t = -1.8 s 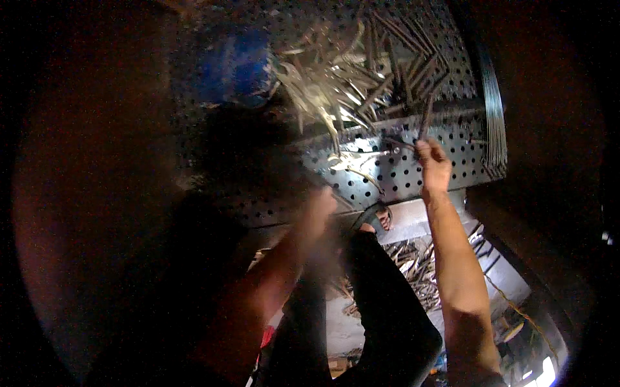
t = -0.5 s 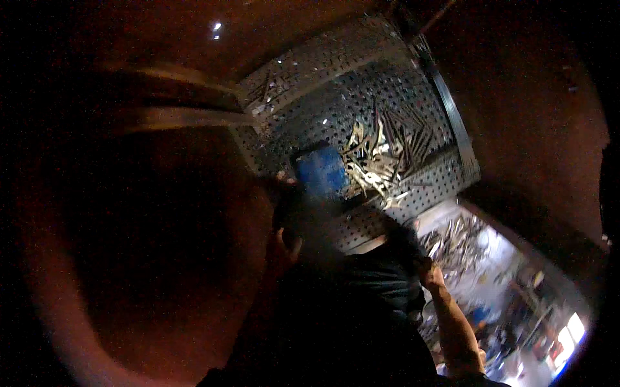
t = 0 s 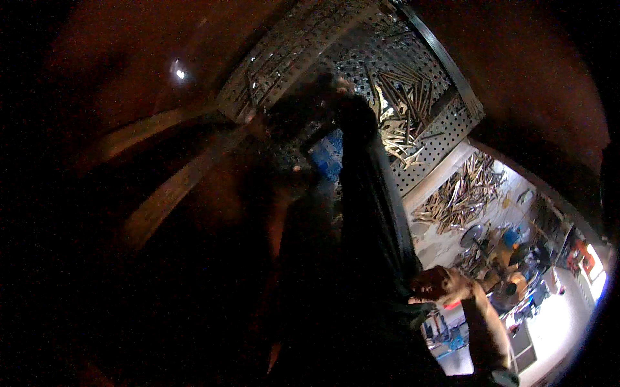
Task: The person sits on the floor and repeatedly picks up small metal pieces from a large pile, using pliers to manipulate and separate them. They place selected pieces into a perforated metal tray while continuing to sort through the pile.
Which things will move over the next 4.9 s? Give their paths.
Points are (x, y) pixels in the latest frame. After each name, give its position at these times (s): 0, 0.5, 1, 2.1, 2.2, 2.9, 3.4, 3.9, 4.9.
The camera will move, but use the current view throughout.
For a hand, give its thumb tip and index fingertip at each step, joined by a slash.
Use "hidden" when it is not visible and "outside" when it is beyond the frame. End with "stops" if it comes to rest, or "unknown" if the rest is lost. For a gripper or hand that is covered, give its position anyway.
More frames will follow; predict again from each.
silver locking pliers: hidden hidden hidden (432, 102) (431, 91) (400, 84) (424, 73) (415, 87) (419, 89)
left hand: (292, 227)/(281, 220) (259, 209)/(248, 203) (297, 109)/(294, 98) (298, 152)/(294, 132) (303, 146)/(299, 127) (366, 105)/(368, 91) (409, 102)/(405, 85) (401, 107)/(392, 92) (401, 108)/(396, 103)
right hand: (416, 298)/(416, 290) (374, 130)/(372, 133) (330, 119)/(334, 115) (427, 110)/(423, 104) (433, 95)/(427, 84) (420, 101)/(398, 83) (433, 96)/(419, 82) (424, 111)/(417, 101) (417, 114)/(415, 107)

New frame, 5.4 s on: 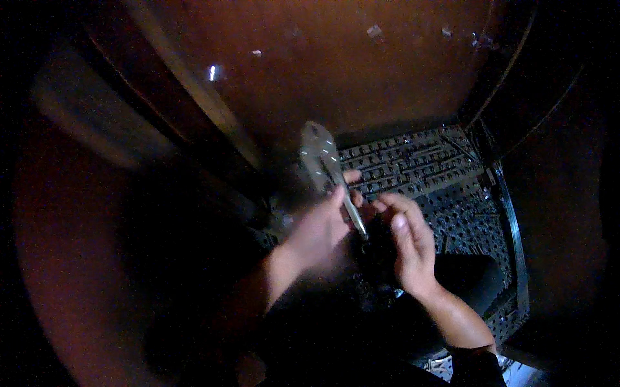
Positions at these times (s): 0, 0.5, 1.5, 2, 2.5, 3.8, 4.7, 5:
silver locking pliers: (327, 172) (303, 169) (284, 168) (290, 166) (289, 167) hidden (290, 237) (323, 228)
left hand: (341, 187)/(359, 178) (324, 186)/(333, 159) (302, 179)/(317, 149) (323, 191)/(330, 160) (313, 173)/(316, 208) (258, 306)/(259, 294) (291, 270)/(297, 247) (320, 257)/(344, 225)
right hand: (397, 219)/(383, 202) (355, 232)/(362, 222) (363, 237)/(373, 222) (361, 233)/(363, 230) (338, 242)/(344, 244) (335, 384)/(334, 367) (442, 304)/(438, 293) (458, 238)/(439, 211)

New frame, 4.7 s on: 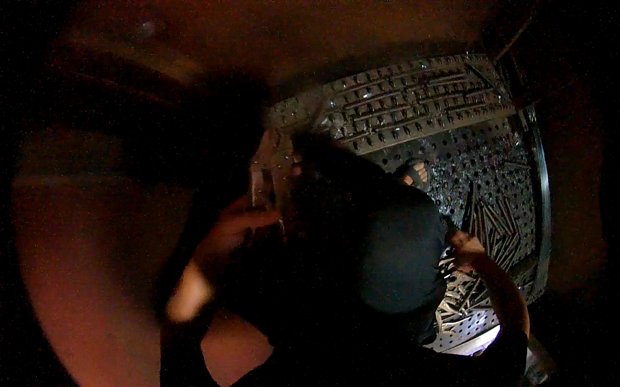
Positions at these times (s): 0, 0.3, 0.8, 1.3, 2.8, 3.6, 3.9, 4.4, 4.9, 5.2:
silver locking pliers: (271, 182) (301, 173) (312, 173) (311, 176) hidden hidden hidden hidden hidden hidden
silver locking pliers: hidden (472, 170) (410, 159) (403, 160) (273, 107) (283, 121) (267, 117) (224, 101) (221, 97) (220, 98)
left hand: (270, 220)/(283, 191) (293, 208)/(330, 167) (316, 220)/(335, 191) (311, 198)/(330, 176) (148, 141)/(145, 126) (189, 57)/(155, 44) (163, 44)/(163, 36) (157, 57)/(160, 47) (155, 63)/(168, 59) (154, 66)/(166, 61)
right hand: (455, 254)/(452, 240) (473, 191)/(454, 152) (408, 186)/(382, 138) (420, 167)/(387, 124) (276, 161)/(264, 141) (284, 166)/(278, 146) (278, 161)/(270, 144) (246, 140)/(236, 122) (238, 138)/(225, 116) (237, 136)/(224, 110)

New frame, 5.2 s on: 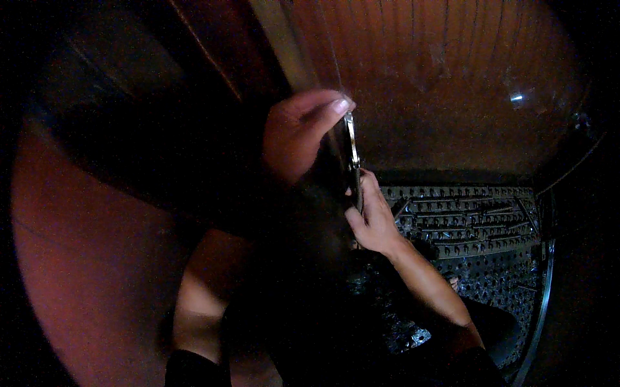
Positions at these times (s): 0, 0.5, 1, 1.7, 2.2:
silver locking pliers: (354, 164) (361, 161) (341, 146) (355, 139) (361, 161)
thin wire with taped end: (336, 60) (343, 59) (318, 48) hidden hidden
left hand: (341, 105)/(346, 106) (352, 112)/(349, 97) (358, 190)/(353, 158) (373, 169)/(360, 151) (382, 184)/(375, 164)
right hand: (353, 207)/(353, 177) (349, 189)/(371, 173) (342, 187)/(355, 162) (354, 195)/(376, 177) (493, 328)/(501, 312)

